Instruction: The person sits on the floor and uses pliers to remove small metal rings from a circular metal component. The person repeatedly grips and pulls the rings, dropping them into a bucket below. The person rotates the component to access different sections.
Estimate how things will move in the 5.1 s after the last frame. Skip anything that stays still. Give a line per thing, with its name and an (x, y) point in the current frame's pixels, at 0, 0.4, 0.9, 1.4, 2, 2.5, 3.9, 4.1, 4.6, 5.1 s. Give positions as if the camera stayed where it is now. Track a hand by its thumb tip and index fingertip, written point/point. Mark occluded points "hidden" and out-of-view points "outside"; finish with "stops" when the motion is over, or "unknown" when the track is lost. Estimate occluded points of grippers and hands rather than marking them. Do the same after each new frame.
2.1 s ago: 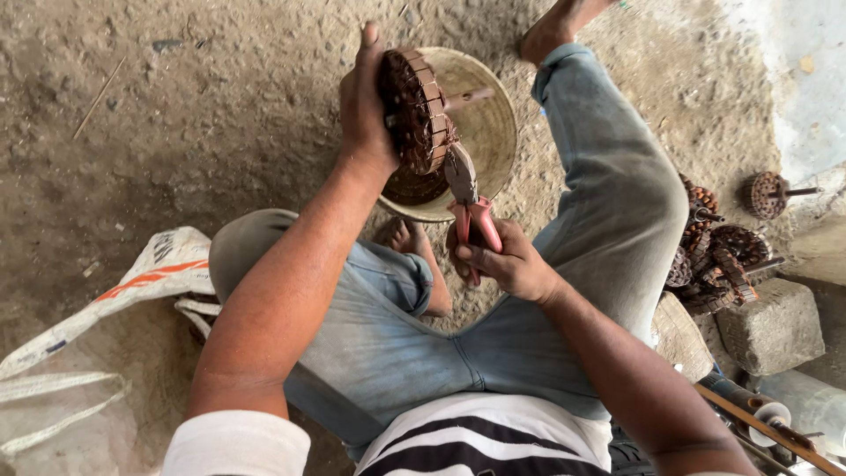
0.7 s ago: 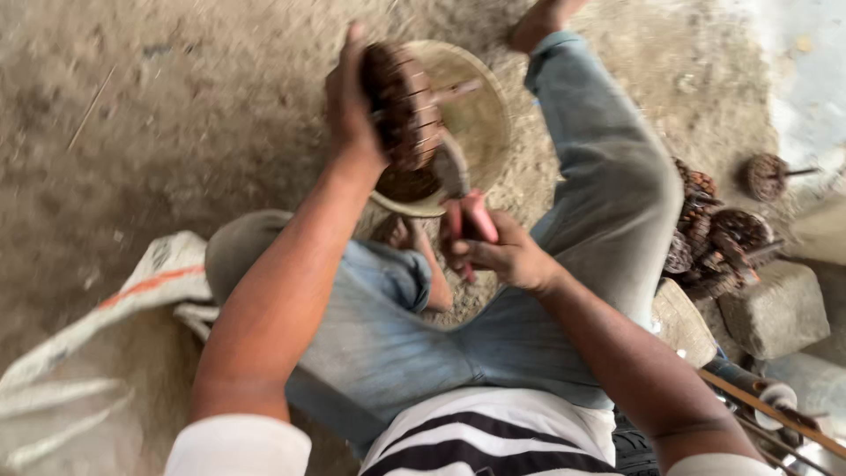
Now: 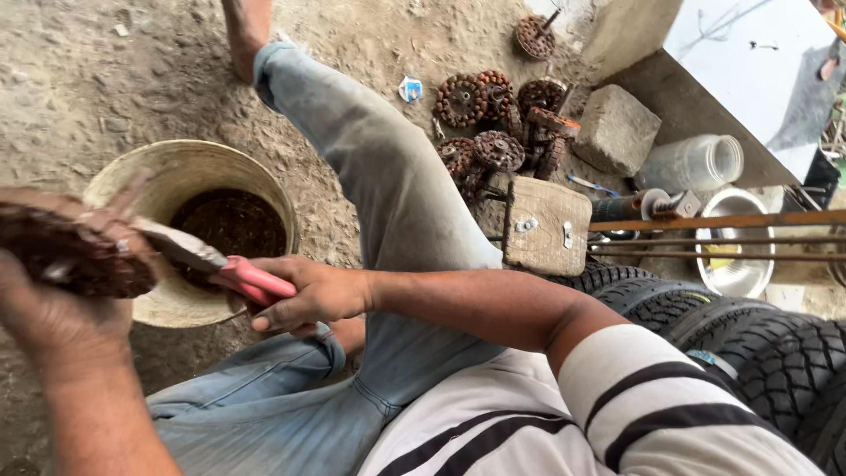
round metal stator with copper windings: (69, 245) (98, 273) (160, 273) (20, 249) (70, 225) (85, 212) (131, 218) (133, 216) (141, 227) (161, 240)
red-handled pliers: (222, 268) (249, 276) (259, 262) (255, 220) (266, 207) (264, 228) (251, 212) (252, 217) (248, 243) (258, 249)
left hand: outside/(62, 243) (82, 223)/(54, 221) (151, 241)/(114, 250) outside outside/(23, 198) outside/(37, 190) (21, 218)/(94, 195) (28, 213)/(100, 191) (45, 196)/(128, 183) (120, 200)/(166, 194)
right hand: (263, 327)/(237, 300) (277, 316)/(278, 281) (270, 276)/(280, 250) (291, 242)/(276, 213) (289, 246)/(292, 244) (306, 263)/(274, 249) (284, 244)/(272, 231) (283, 252)/(268, 240) (276, 272)/(279, 265) (286, 271)/(290, 254)

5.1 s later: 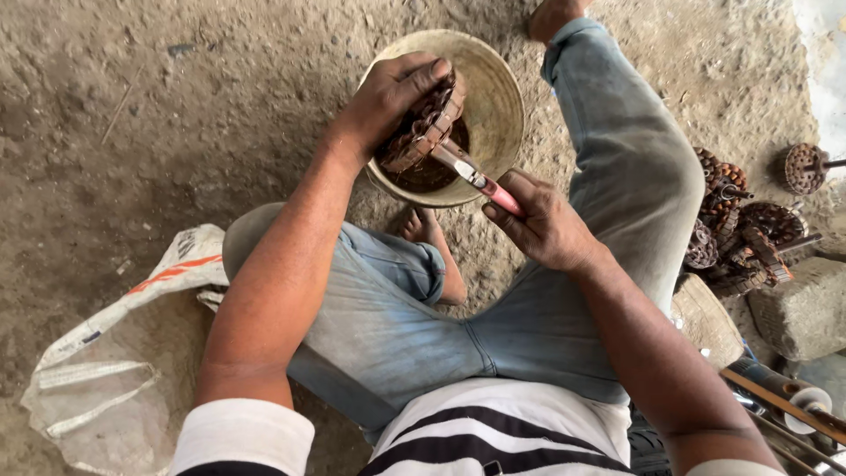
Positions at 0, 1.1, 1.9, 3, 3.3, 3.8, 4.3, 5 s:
round metal stator with copper windings: (426, 122) (415, 80) (412, 86) (410, 111) (418, 100) (408, 109) (403, 112) (409, 101)
red-handled pliers: (478, 180) (454, 198) (474, 181) (530, 162) (537, 151) (512, 154) (476, 165) (494, 156)
left hand: (440, 74)/(450, 90) (374, 42)/(411, 35) (380, 33)/(378, 64) (415, 46)/(383, 57) (420, 49)/(387, 71) (419, 48)/(381, 72) (421, 41)/(383, 57) (404, 40)/(378, 71)
right hand: (485, 212)/(495, 202) (422, 243)/(420, 242) (464, 220)/(459, 211) (515, 176)/(532, 178) (517, 171)/(531, 182) (514, 175)/(530, 188) (500, 181)/(502, 178) (494, 190)/(501, 186)

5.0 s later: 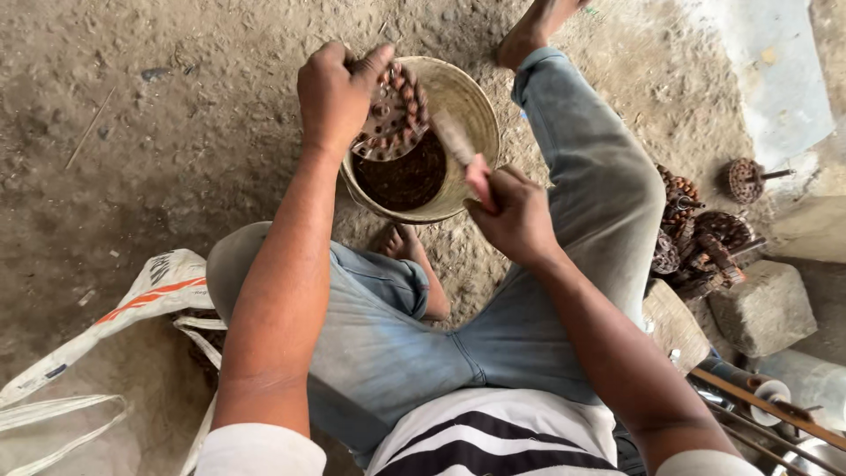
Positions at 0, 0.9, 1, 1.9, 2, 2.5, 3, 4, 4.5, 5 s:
round metal stator with copper windings: (389, 112) (413, 115) (412, 120) (427, 134) (428, 147) (406, 140) (435, 136) (418, 126) (407, 99) (412, 106)
red-handled pliers: (472, 164) (483, 156) (486, 158) (485, 173) (485, 177) (449, 193) (461, 209) (503, 147) (463, 181) (463, 174)
left hand: (383, 54)/(357, 83) (379, 50)/(420, 90) (384, 55)/(421, 94) (441, 83)/(447, 94) (436, 85)/(436, 104) (418, 81)/(433, 104) (429, 84)/(455, 106) (418, 68)/(417, 87) (377, 55)/(391, 72) (391, 61)/(395, 63)
right hand: (473, 196)/(480, 192) (478, 193)/(486, 160) (485, 189)/(495, 155) (482, 199)/(509, 188) (489, 195)/(513, 180) (454, 231)/(466, 209) (446, 251)/(460, 249) (505, 161)/(548, 157) (463, 219)/(450, 210) (458, 215)/(449, 194)

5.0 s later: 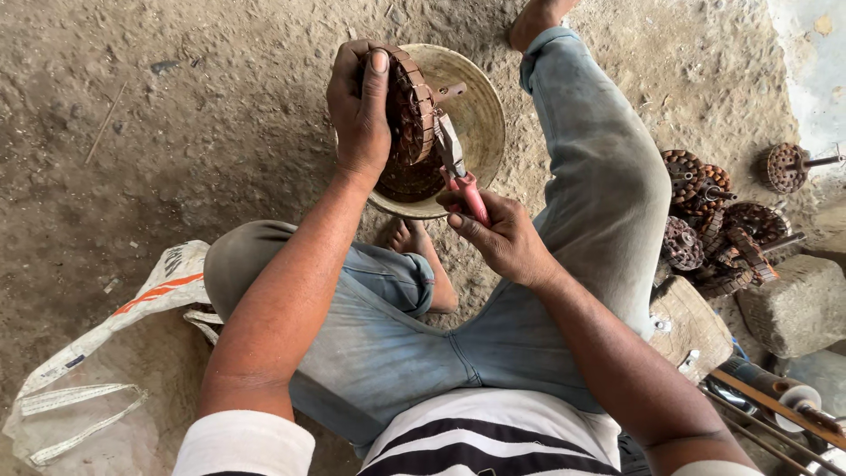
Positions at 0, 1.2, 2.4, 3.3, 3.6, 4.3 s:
round metal stator with copper windings: (404, 106) (422, 105) (407, 130) (409, 123) (415, 118) (408, 127)
red-handled pliers: (460, 176) (474, 186) (452, 198) (461, 186) (467, 187) (435, 236)
left hand: (379, 60)/(387, 61) (383, 62)/(413, 70) (382, 57)/(421, 89) (370, 66)/(390, 95) (375, 65)/(384, 87) (387, 58)/(443, 84)
right hand: (454, 219)/(446, 196) (453, 241)/(452, 224) (443, 243)/(450, 232) (454, 224)/(456, 184) (455, 222)/(458, 194) (429, 300)/(429, 276)

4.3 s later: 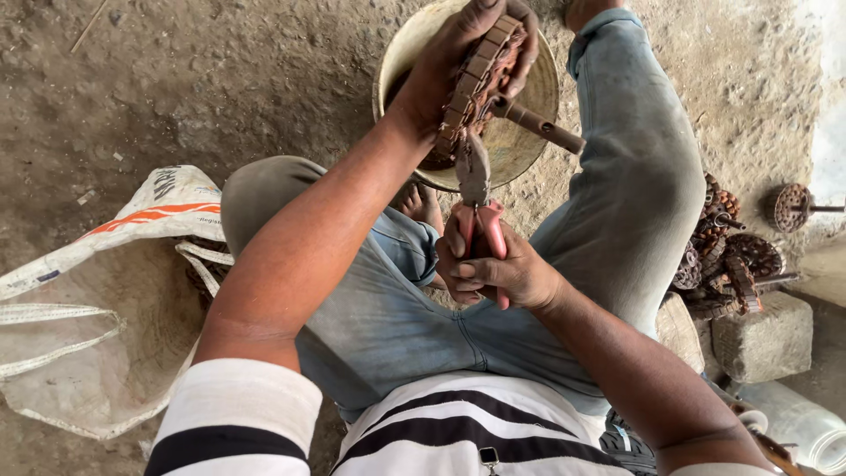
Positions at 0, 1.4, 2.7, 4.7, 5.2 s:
round metal stator with copper windings: (481, 83) (468, 79) (439, 61) hidden hidden
red-handled pliers: (477, 208) (487, 196) (508, 154) (479, 184) (472, 192)
left hand: outside/(528, 45) outside/(472, 32) outside unknown
right hand: (460, 273)/(461, 248) (475, 244)/(465, 235) (522, 203)/(508, 158) (471, 236)/(475, 224) (464, 269)/(460, 237)

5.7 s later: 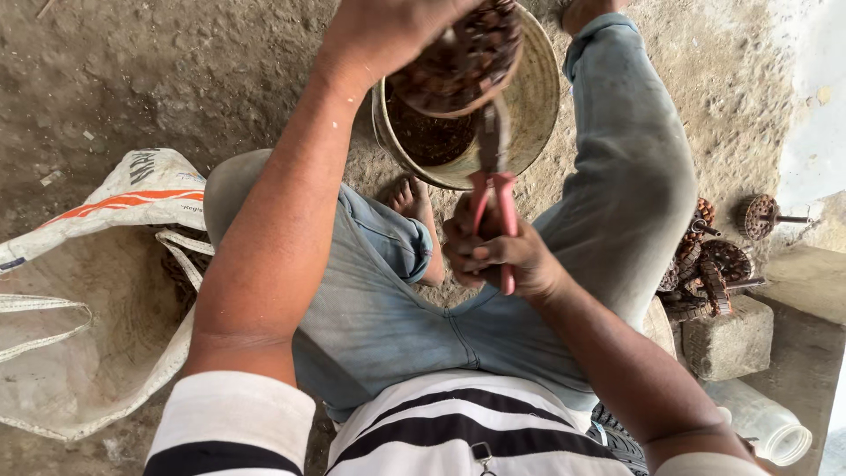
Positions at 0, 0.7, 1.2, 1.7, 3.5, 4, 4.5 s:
round metal stator with copper windings: (457, 56) (466, 71) (471, 80) (448, 58) (452, 71) (458, 58) (483, 49)
red-handled pliers: (493, 178) (503, 174) (506, 162) (521, 146) (489, 157) (479, 157) (504, 155)
right hand: (481, 255)/(473, 224) (481, 235)/(477, 211) (499, 171)/(515, 173) (525, 165)/(553, 154) (488, 185)/(501, 186) (470, 220)/(457, 174) (482, 212)/(483, 179)

